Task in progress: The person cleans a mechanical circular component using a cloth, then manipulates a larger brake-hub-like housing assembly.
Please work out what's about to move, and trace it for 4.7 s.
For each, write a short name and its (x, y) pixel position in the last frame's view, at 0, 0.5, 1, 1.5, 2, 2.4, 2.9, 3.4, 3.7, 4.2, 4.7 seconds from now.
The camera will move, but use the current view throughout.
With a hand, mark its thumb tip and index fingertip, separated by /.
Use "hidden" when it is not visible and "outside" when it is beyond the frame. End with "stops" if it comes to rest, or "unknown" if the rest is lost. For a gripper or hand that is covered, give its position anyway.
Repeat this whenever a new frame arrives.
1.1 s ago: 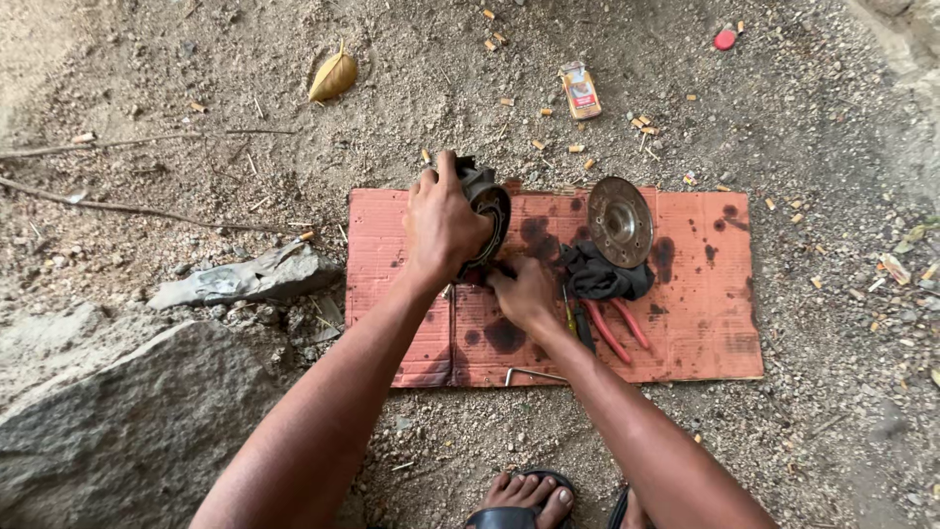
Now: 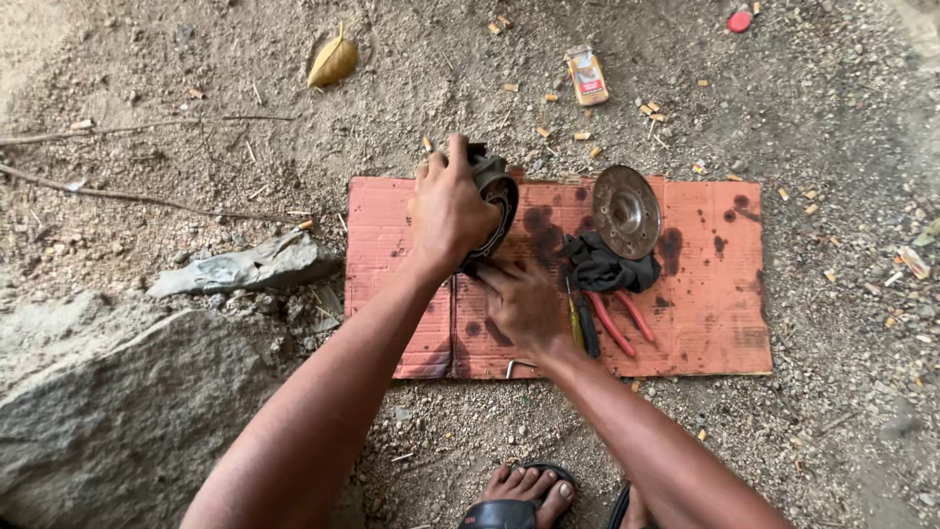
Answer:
left hand: (485, 201)/(456, 154) (481, 203)/(450, 149) (482, 207)/(445, 144) (479, 208)/(440, 145) (475, 212)/(441, 155) (477, 212)/(434, 150) (473, 211)/(436, 150) (478, 208)/(443, 148) (478, 214)/(451, 155) (480, 219)/(458, 155) (478, 224)/(450, 158)
right hand: (471, 283)/(468, 276) (500, 293)/(493, 277) (480, 290)/(478, 272) (506, 261)/(500, 255) (485, 275)/(476, 282) (477, 276)/(473, 288) (475, 272)/(469, 283) (470, 270)/(470, 280) (466, 272)/(470, 282) (477, 272)/(472, 285) (478, 275)/(475, 288)

